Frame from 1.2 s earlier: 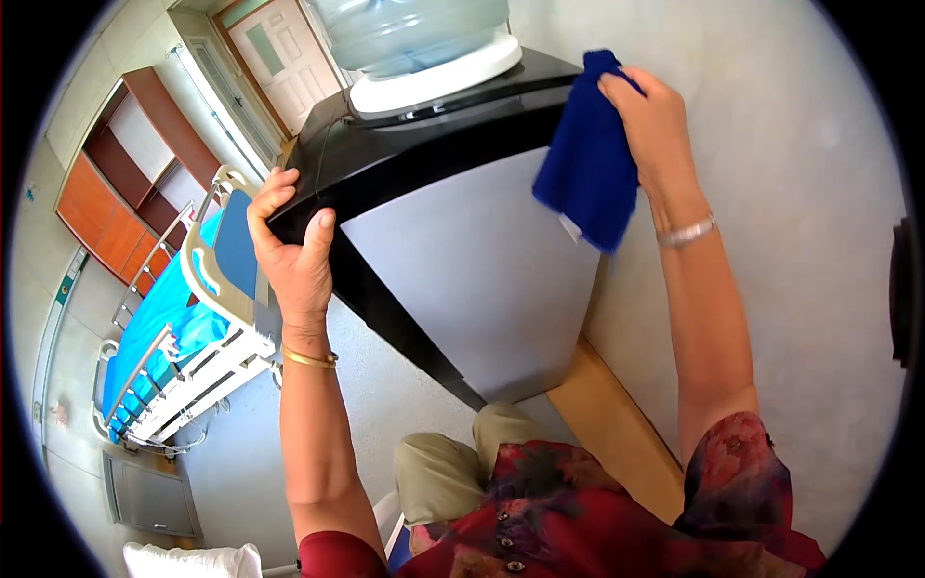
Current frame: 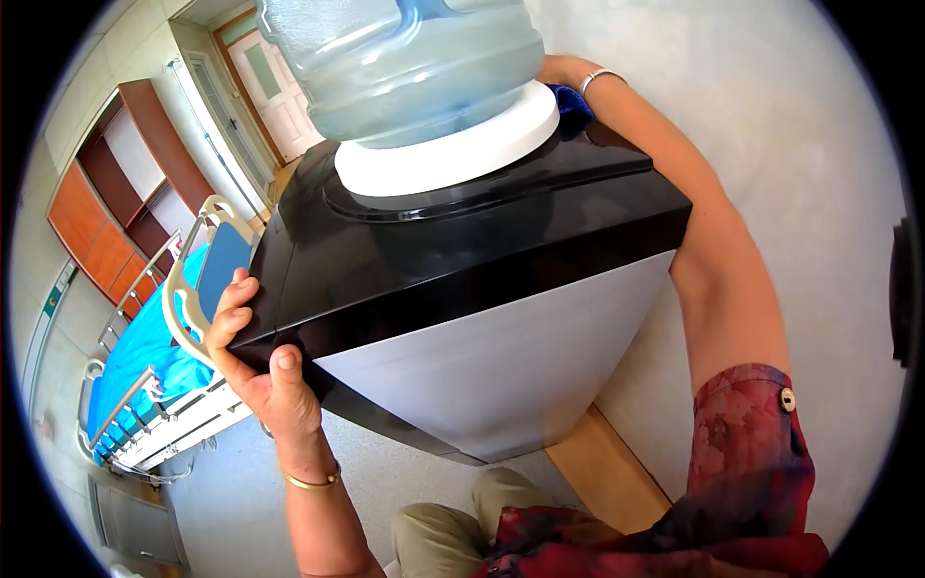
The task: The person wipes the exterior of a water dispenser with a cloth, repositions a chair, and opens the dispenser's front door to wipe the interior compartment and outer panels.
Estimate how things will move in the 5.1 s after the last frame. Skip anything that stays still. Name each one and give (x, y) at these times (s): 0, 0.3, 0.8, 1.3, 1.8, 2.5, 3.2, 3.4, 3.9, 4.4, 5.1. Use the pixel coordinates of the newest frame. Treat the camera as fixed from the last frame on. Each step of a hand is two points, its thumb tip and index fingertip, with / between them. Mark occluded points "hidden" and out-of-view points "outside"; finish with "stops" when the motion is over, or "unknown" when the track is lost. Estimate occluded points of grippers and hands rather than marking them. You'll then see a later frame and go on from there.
dark blue cloth: (569, 101) (570, 113) (708, 248) (623, 172) (587, 213) (388, 273) (382, 202) (372, 246) (350, 361) (392, 444) (424, 467)
left hand: (292, 348)/(245, 314) (293, 335)/(248, 311) (298, 324)/(255, 305) (335, 276)/(294, 263) (402, 300)/(326, 268) (365, 513)/(362, 505) (379, 532)/(372, 521) stops
right hand: (494, 62)/(490, 74) (524, 66)/(510, 80) (687, 145)/(642, 149) (603, 93)/(611, 119) (549, 171)/(555, 163) (269, 292)/(313, 203) (308, 227)/(310, 180) (305, 253)/(303, 219) (398, 438)/(406, 436) (405, 454)/(388, 454) (441, 472)/(420, 468)

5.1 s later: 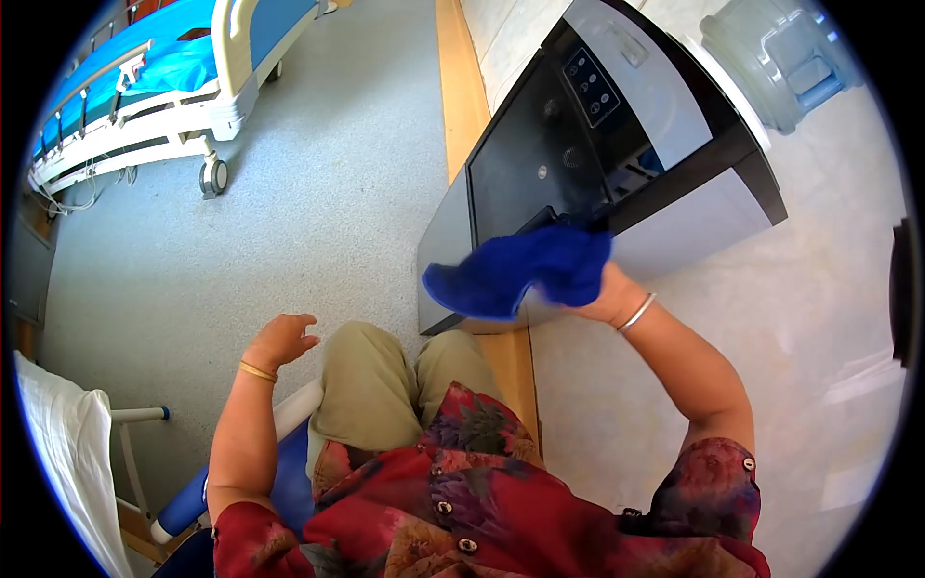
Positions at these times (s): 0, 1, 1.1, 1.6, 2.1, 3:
dark blue cloth: (520, 270) (474, 313) (505, 254) (650, 148) (627, 14) (543, 33)
left hand: (313, 341)/(312, 322) (452, 260)/(461, 249) (480, 208)/(489, 198) (650, 158)/(641, 108) outside outside/(565, 3)
right hand: (535, 284)/(517, 268) (552, 248)/(558, 221) (738, 175)/(746, 152) (753, 107)/(736, 95) (751, 116)/(730, 97) (747, 116)/(728, 98)

